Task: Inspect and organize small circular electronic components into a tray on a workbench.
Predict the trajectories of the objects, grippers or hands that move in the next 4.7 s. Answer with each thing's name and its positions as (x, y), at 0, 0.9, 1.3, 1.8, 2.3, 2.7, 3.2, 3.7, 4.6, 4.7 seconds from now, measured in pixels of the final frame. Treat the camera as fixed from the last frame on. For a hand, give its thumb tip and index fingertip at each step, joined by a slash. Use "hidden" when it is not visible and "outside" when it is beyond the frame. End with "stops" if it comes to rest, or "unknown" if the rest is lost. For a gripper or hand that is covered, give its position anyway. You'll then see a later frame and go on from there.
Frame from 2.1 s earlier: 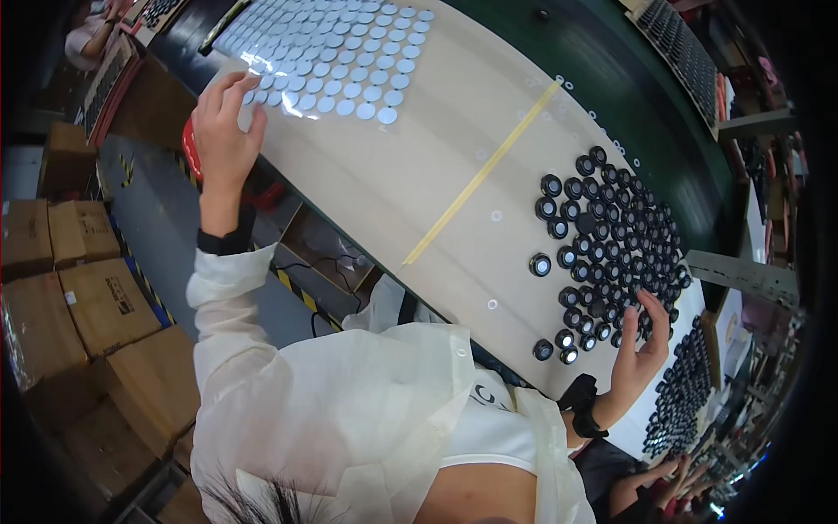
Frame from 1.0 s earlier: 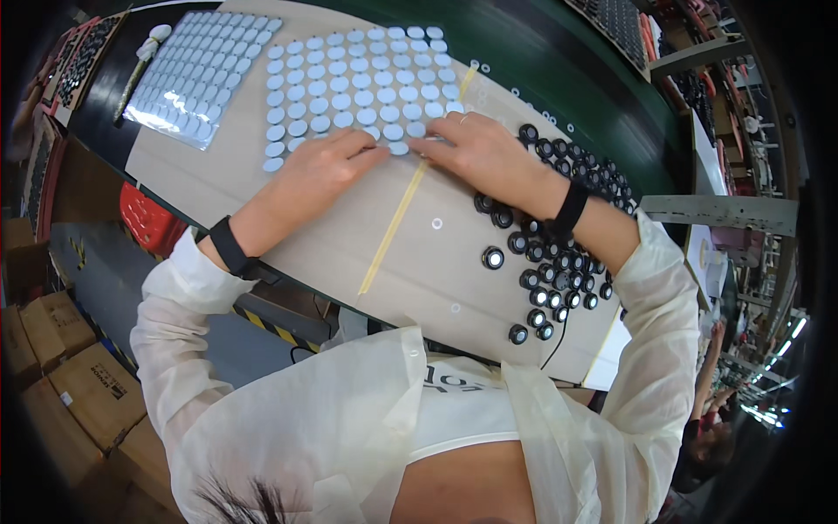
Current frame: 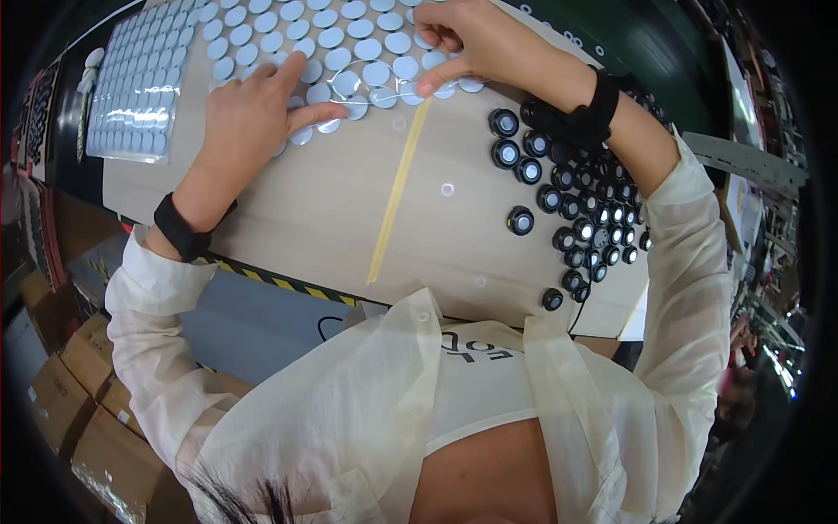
clear sheet of round stickers: (343, 46) (342, 48) (355, 41) (346, 35) outside (779, 371) (588, 226) (589, 212) (585, 205) (584, 202)
round black logo sticker: hidden hidden hidden hidden hidden hidden hidden (625, 173) (631, 189) (644, 189)
left hand: (333, 108)/(294, 75) (328, 110)/(374, 100) (327, 104)/(386, 102) (301, 111)/(352, 100) (264, 51)/(277, 17) unknown
right hand: (426, 94)/(445, 43) (429, 100)/(384, 80) (427, 94)/(392, 5) (425, 67)/outside (402, 32)/(407, 29) unknown

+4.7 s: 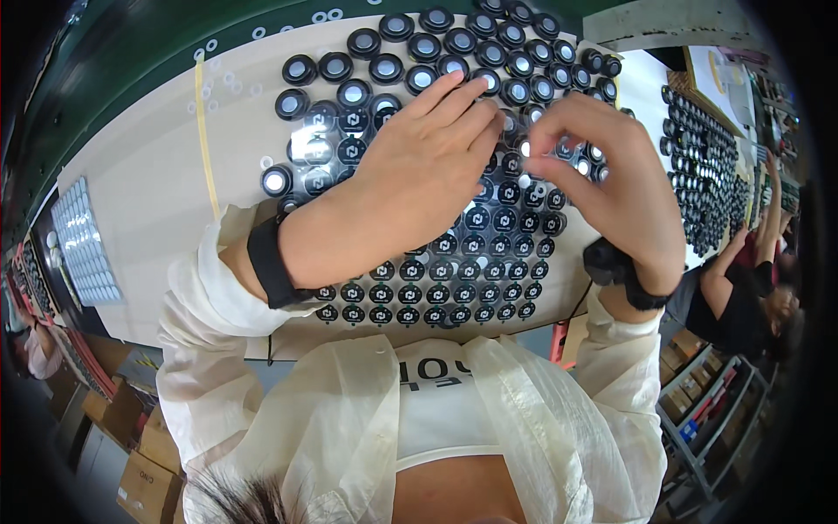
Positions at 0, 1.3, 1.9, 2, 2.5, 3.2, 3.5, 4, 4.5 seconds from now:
clear sheet of round stickers: (422, 223) (444, 234) (444, 234) (444, 234) (444, 234) (444, 234) (444, 234) (444, 234) (428, 223)
round black component: (299, 69) (316, 58) (477, 166) (489, 171) (494, 174) (478, 157) hidden hidden hidden
round black component: (291, 103) (291, 103) (291, 103) (291, 103) (291, 103) (291, 103) (291, 103) (299, 99) (459, 168)
round black logo sticker: (526, 157) (522, 154) (511, 181) (506, 177) (500, 175) (482, 156) hidden hidden hidden
left hand: (471, 179)/(503, 124) (311, 68)/(326, 28) (453, 196)/(480, 128) (466, 199)/(493, 134) unknown
right hand: (540, 163)/(549, 150) (531, 166)/(540, 140) (519, 193)/(532, 155) (515, 189)/(525, 157) (511, 190)/(520, 162) (491, 174)/(501, 137) (521, 157)/(523, 120) (537, 164)/(539, 131) (496, 136)/(507, 118)

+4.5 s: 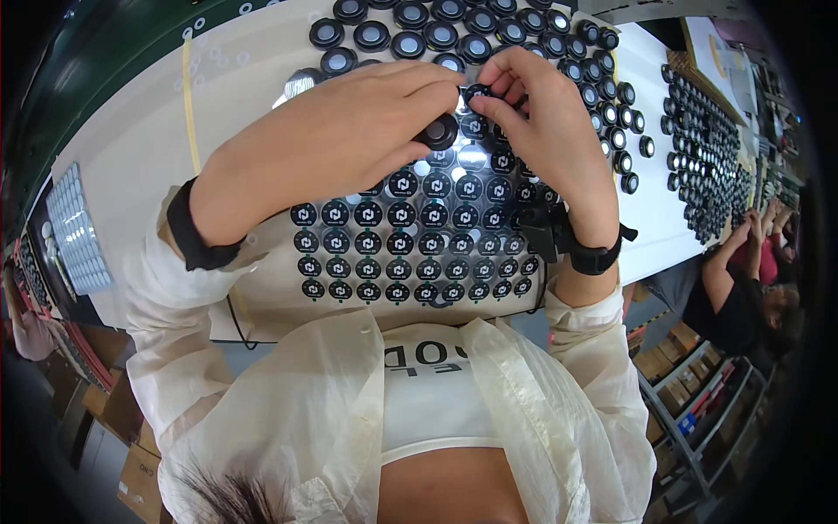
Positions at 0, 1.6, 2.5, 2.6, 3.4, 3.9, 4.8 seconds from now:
clear sheet of round stickers: (409, 190) (427, 210) (427, 210) (427, 210) (427, 210) (402, 193) (415, 197)
round black component: (439, 131) (461, 129) (458, 131) (457, 130) hidden hidden hidden
round black logo sticker: (477, 97) (481, 133) (464, 130) (462, 129) hidden hidden hidden
round black logo sticker: hidden hidden hidden hidden hidden (429, 115) (476, 123)
left hand: (419, 150)/(446, 111) (440, 162)/(466, 94) (437, 161)/(461, 92) (436, 159)/(458, 90) (400, 63)/(430, 10) (410, 128)/(422, 64) (359, 25)/outside
right hand: (479, 101)/(489, 83) (492, 144)/(500, 108) (474, 139)/(484, 123) (471, 139)/(480, 125) (475, 106)/(477, 74) (442, 98)/(450, 87) (490, 138)/(492, 103)

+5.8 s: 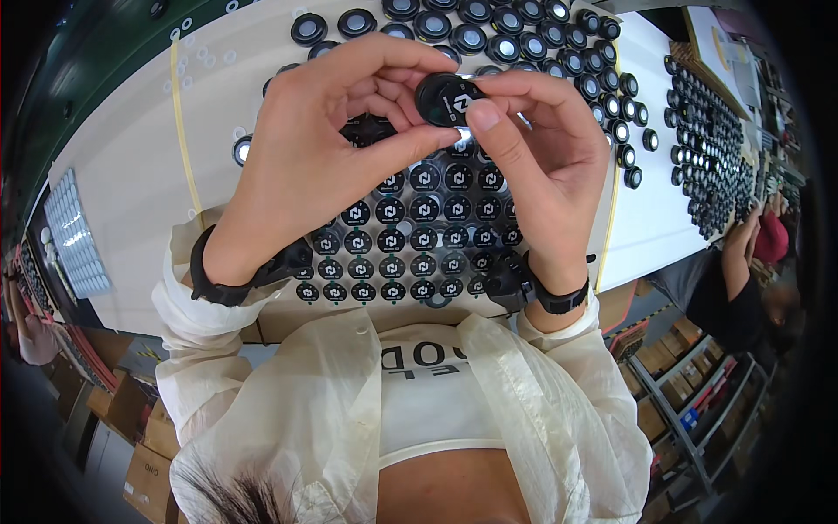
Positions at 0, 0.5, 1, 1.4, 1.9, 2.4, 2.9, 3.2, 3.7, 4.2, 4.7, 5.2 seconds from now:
round black component: (309, 29) (309, 29) (309, 29) (309, 29) (309, 29) (309, 29) (318, 24) hidden hidden hidden hidden (441, 122)
round black logo sticker: (460, 102) (453, 105) (437, 105) (457, 98) (455, 108) hidden hidden hidden hidden hidden hidden hidden
round black logo sticker: hidden hidden hidden hidden hidden (492, 117) (464, 112) (469, 113) (478, 124) (482, 126) (461, 155) (492, 137)
left hand: (433, 140)/(449, 63) (432, 139)/(446, 66) (420, 134)/(440, 68) (436, 135)/(463, 62) (441, 130)/(471, 73) outside (314, 46)/(349, 8) (413, 132)/(442, 100) (426, 139)/(453, 109) (430, 141)/(456, 113) (428, 135)/(467, 107) (408, 146)/(442, 75)
right hand: (467, 120)/(479, 82) (461, 120)/(475, 83) (446, 120)/(456, 107) (470, 112)/(483, 60) (470, 127)/(479, 108) (502, 100)/(501, 66) (470, 119)/(467, 90) (472, 113)/(478, 87) (491, 116)/(495, 103) (487, 118)/(497, 105) (495, 151)/(501, 139) (507, 154)/(517, 119)

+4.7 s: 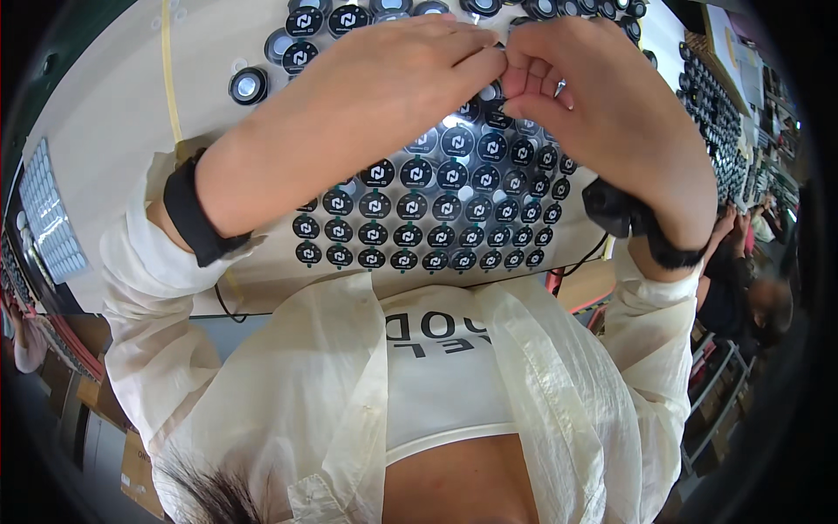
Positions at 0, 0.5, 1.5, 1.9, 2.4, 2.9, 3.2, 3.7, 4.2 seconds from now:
clear sheet of round stickers: (426, 151) (445, 155) stops
round black component: hidden (516, 66) (512, 60) (507, 56) (463, 20) (537, 61) (536, 56) (531, 68) hidden
round black logo sticker: (498, 113) (555, 95) (514, 67) (501, 60) (457, 23) (519, 63) (519, 58) (516, 70) hidden
left hand: (455, 88)/(505, 63) (463, 91)/(502, 19) (463, 83)/(481, 14) (460, 79)/(478, 13) (438, 44)/outside (507, 22)/(531, 1) (499, 68)/outside (504, 89)/(511, 10) outside
right hand: (538, 113)/(545, 101) (573, 117)/(584, 81) (538, 82)/(533, 40) (530, 75)/(525, 34) (484, 70)/(489, 20) (523, 76)/(512, 18) (523, 83)/(507, 23) (520, 87)/(506, 35) (529, 50)/(538, 7)

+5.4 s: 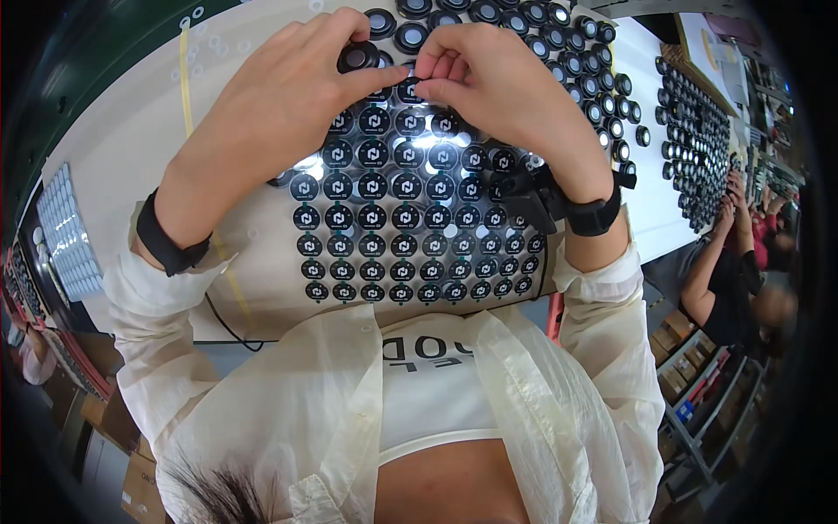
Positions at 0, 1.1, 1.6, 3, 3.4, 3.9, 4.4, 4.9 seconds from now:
clear sheet of round stickers: (412, 186) (423, 191) (423, 191) (423, 191) (389, 192) (392, 207) (413, 205) (413, 205)
round black component: (356, 58) (432, 106) (435, 110) hidden hidden hidden hidden hidden
round black component: (356, 41) (356, 41) (356, 41) (356, 41) (356, 38) (357, 35) (358, 33) (369, 13)
round black logo sticker: (411, 90) (463, 111) (447, 111) hidden hidden hidden hidden hidden
round black logo sticker: hidden hidden hidden (373, 84) (367, 94) (408, 128) (476, 96) (478, 86)
left hand: (329, 86)/(396, 71) (419, 144)/(433, 66) (418, 145)/(432, 79) outside (345, 139)/(366, 81) (338, 98)/(366, 50) (344, 52)/(370, 25) (349, 32)/(368, 3)
right hand: (424, 84)/(428, 70) (469, 128)/(475, 96) (459, 126)/(464, 105) (421, 121)/(419, 75) (383, 91)/(391, 75) (431, 139)/(439, 120) (483, 118)/(489, 63) (482, 103)/(488, 62)

